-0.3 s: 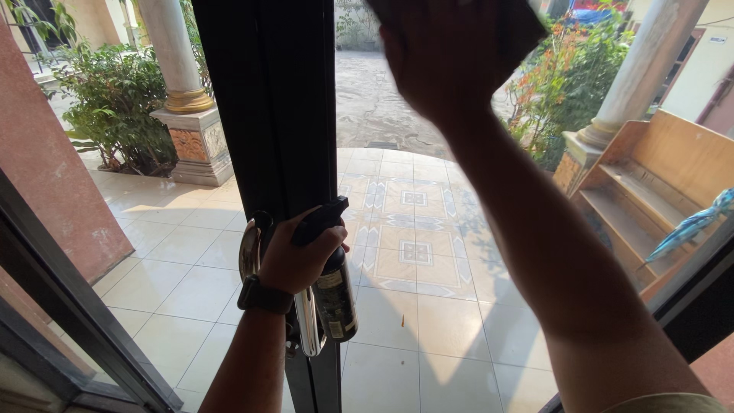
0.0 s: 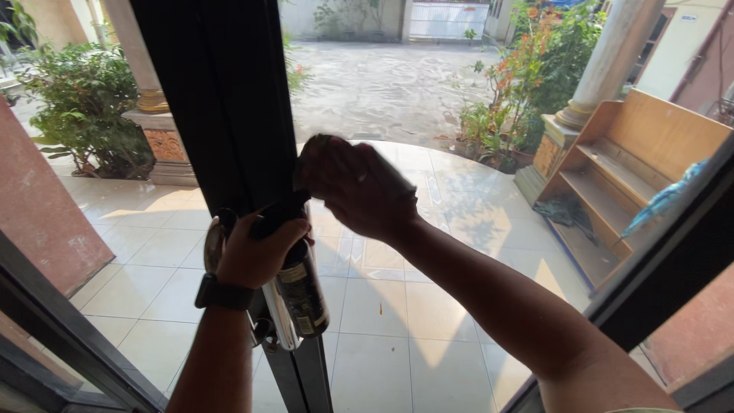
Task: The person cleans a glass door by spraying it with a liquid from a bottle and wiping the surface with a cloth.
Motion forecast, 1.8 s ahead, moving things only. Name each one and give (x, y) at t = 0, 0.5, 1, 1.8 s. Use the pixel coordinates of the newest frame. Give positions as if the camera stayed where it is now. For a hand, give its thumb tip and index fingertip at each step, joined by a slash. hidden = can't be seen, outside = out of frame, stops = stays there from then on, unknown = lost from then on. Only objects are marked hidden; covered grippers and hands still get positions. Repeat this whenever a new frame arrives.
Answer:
black spray bottle: (298, 281) (286, 283) (301, 284) (277, 272)
dark cleaning cloth: (356, 170) (634, 68) (544, 241) outside
left hand: (303, 224)/(307, 222) (287, 223)/(294, 223) (299, 224)/(304, 224) (293, 211)/(297, 217)
right hand: (322, 177)/(300, 154) (568, 95)/(600, 40) (493, 245)/(519, 216) outside

